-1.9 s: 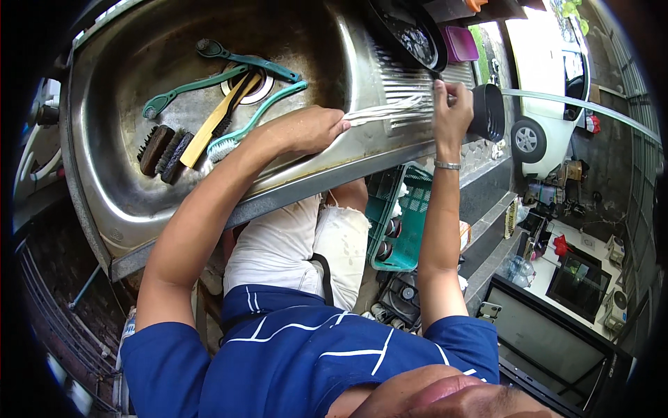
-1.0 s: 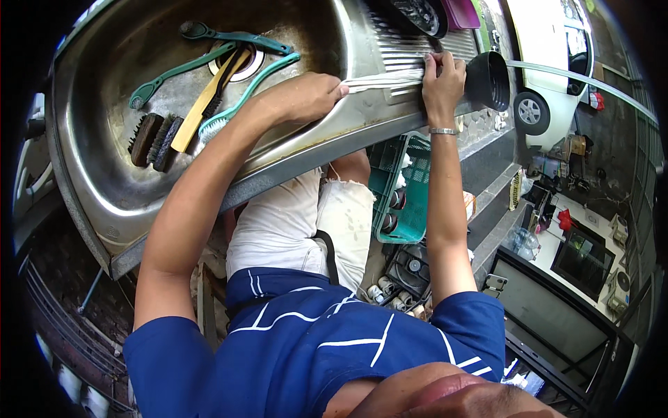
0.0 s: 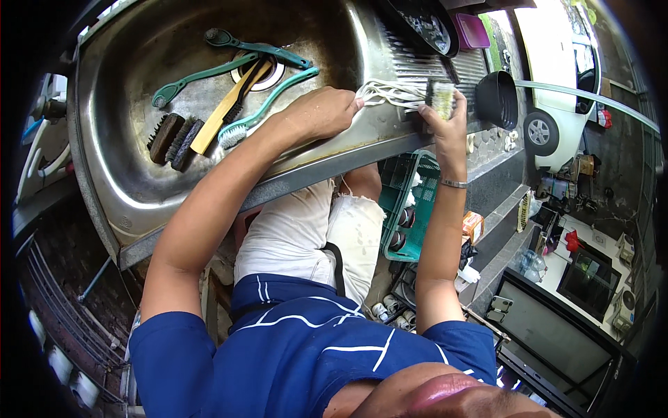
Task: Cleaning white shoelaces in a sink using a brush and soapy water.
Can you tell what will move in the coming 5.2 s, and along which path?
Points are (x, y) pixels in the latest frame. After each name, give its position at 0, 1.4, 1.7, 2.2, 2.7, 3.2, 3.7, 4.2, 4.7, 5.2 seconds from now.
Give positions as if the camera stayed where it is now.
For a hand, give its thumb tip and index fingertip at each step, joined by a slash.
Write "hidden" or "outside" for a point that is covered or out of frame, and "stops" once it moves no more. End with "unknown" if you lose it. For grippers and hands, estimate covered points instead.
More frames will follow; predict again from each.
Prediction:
bunch of white shoelaces: (390, 94) (349, 102) (381, 95) (360, 97) (371, 98) (391, 93) (386, 95) (378, 99) (364, 100) (343, 102)
small dark wooden scrub brush: (439, 102) (374, 76) (437, 71) (446, 77) (453, 82) (460, 87) (419, 13) (436, 68) hidden hidden
left hand: (363, 101)/(345, 112) (353, 107)/(335, 112) (351, 102)/(332, 108) (347, 101)/(330, 107) (353, 105)/(332, 110) (355, 103)/(333, 107) (349, 104)/(332, 109) (346, 101)/(329, 111) (349, 105)/(328, 116) (346, 104)/(324, 119)
right hand: (423, 102)/(440, 92) (360, 86)/(372, 77) (431, 67)/(433, 60) (385, 76)/(391, 72) (395, 91)/(401, 90) (452, 81)/(455, 81) (416, 3)/outside (428, 63)/(432, 61) (389, 58)/(393, 56) (350, 55)/(354, 49)

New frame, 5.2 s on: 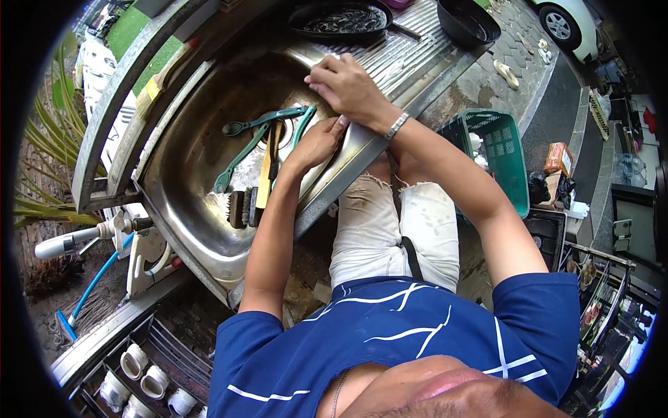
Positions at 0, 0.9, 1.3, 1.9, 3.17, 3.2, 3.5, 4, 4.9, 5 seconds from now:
bunch of white shoelaces: (345, 119) (361, 115) (367, 108) (357, 117) (359, 115) (367, 104) (364, 117) (358, 118) (371, 94) (370, 101)
small dark wooden scrub brush: hidden hidden hidden hidden hidden hidden (377, 104) (369, 106) (399, 50) (401, 57)
left hand: (347, 120)/(342, 140) (349, 125)/(343, 140) (350, 126)/(344, 141) (350, 127)/(350, 142) (353, 125)/(349, 142) (353, 123)/(349, 140) (355, 132)/(356, 147) (355, 125)/(354, 142) (356, 127)/(356, 143) (353, 134)/(356, 148)
right hand: (317, 87)/(316, 80) (355, 83)/(353, 78) (371, 72)/(370, 66) (353, 92)/(351, 86) (373, 83)/(377, 79) (379, 76)/(383, 73) (361, 101)/(371, 100) (353, 103)/(361, 101) (384, 50)/(393, 49) (384, 59)/(394, 58)

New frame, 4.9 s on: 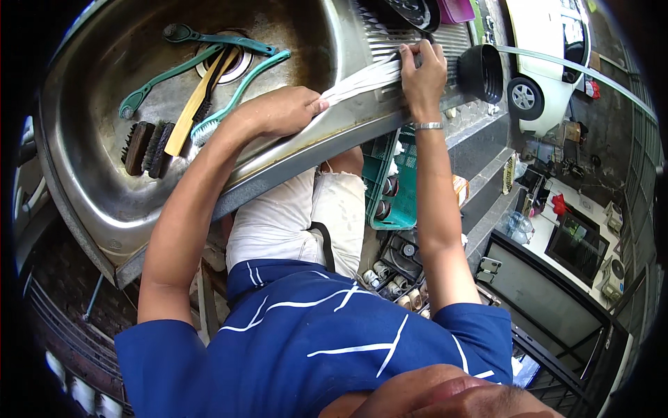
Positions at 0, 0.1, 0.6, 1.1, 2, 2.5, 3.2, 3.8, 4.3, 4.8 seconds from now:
bunch of white shoelaces: (365, 79) (359, 84) (344, 94) (370, 79) (341, 99) (364, 86) (361, 86) (337, 93) (360, 85) (365, 83)
small dark wooden scrub brush: (417, 57) (416, 66) (375, 92) (440, 2) (370, 82) outside (418, 67) (359, 72) (403, 67) (424, 55)
right hand: (404, 46)/(412, 52) (399, 55)/(408, 61) (359, 81)/(369, 83) outside (354, 76)/(368, 81) outside (408, 57)/(409, 49) (349, 61)/(348, 53) (395, 56)/(395, 51) (418, 48)/(422, 47)

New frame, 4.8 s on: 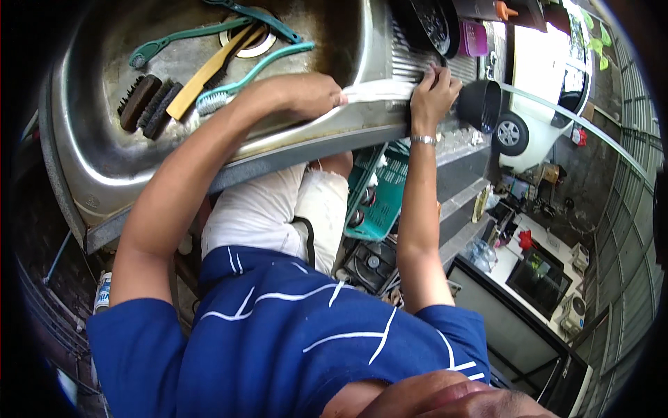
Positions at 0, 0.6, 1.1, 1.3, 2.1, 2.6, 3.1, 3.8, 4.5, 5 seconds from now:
bunch of white shoelaces: (378, 91) (374, 90) (366, 60) (356, 51) (384, 94) (394, 86) (382, 80) (375, 86) (364, 89) (374, 89)
small dark wooden scrub brush: (435, 78) (440, 90) (445, 110) (445, 110) (445, 110) (445, 110) (435, 28) (415, 77) (401, 84) (421, 101)
left hand: (350, 101)/(333, 109) (332, 88)/(317, 87) (363, 47)/(373, 26) outside (368, 95)/(346, 102) (359, 88)/(340, 99) (354, 90)/(337, 96) (354, 86)/(337, 93) (349, 92)/(334, 98) (347, 89)/(337, 100)
right hand: (431, 70)/(435, 70) (433, 79)/(444, 79) (343, 76)/(326, 76) (390, 42)/(365, 42) (451, 79)/(436, 80) (458, 87)/(473, 95) (436, 11)/outside (398, 64)/(406, 58) (383, 68)/(388, 65) (405, 86)/(410, 81)

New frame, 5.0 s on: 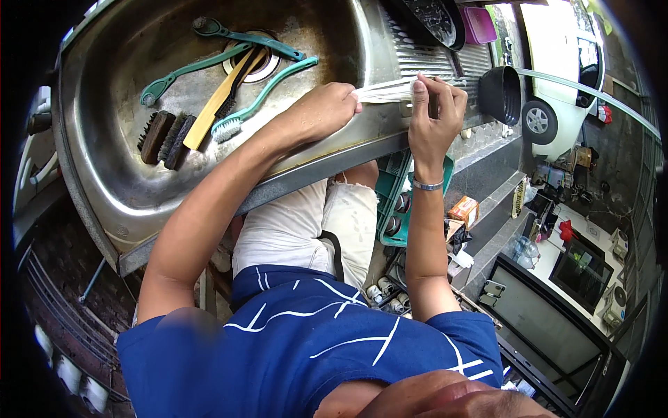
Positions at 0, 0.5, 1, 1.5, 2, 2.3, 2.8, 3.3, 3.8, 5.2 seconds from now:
bunch of white shoelaces: (386, 92) (399, 95) (414, 93) (410, 90) (413, 91) (407, 92) (405, 93) (387, 101) (395, 95) (401, 93)
small dark wooden scrub brush: (431, 99) (455, 91) (489, 109) (489, 141) (462, 137) (462, 147) (422, 193) (403, 199) (448, 119) (436, 7)
left hand: (358, 96)/(352, 109) (362, 104)/(345, 118) (364, 106)/(349, 116) (361, 105)/(346, 113) (367, 101)/(345, 110) (367, 95)/(353, 119) (369, 106)/(361, 125) (370, 101)/(366, 127) (371, 115)/(365, 125) (373, 110)/(365, 120)
right hand: (417, 85)/(422, 78) (444, 77)/(446, 77) (484, 91)/(487, 93) (495, 112)/(499, 105) (457, 104)/(463, 110) (455, 105)/(448, 110) (417, 144)/(416, 152) (411, 135)/(400, 137) (461, 124)/(447, 114) (422, 7)/outside

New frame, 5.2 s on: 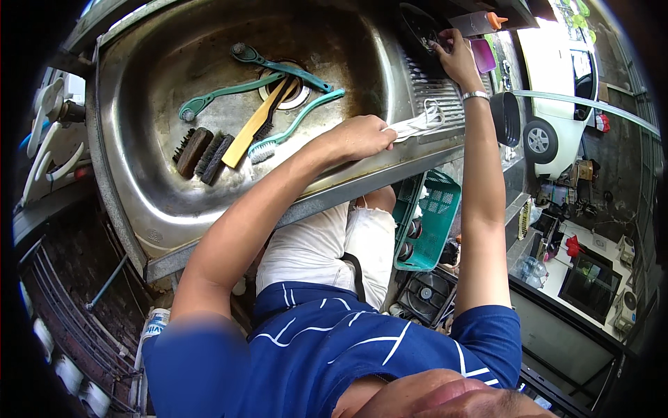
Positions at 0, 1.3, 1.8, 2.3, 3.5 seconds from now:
bunch of white shoelaces: (415, 123) (409, 124) (403, 127) (376, 133) (384, 110)
small dark wooden scrub brush: (443, 44) (461, 115) (443, 120) (400, 132) hidden
left hand: (392, 139)/(384, 149) (379, 128)/(364, 138) (379, 132)/(366, 139) (373, 133)/(362, 141) (354, 121)/(339, 132)
right hand: (429, 42)/(442, 32) (451, 106)/(456, 103) (431, 108)/(434, 101) (389, 124)/(389, 117) (375, 92)/(382, 89)

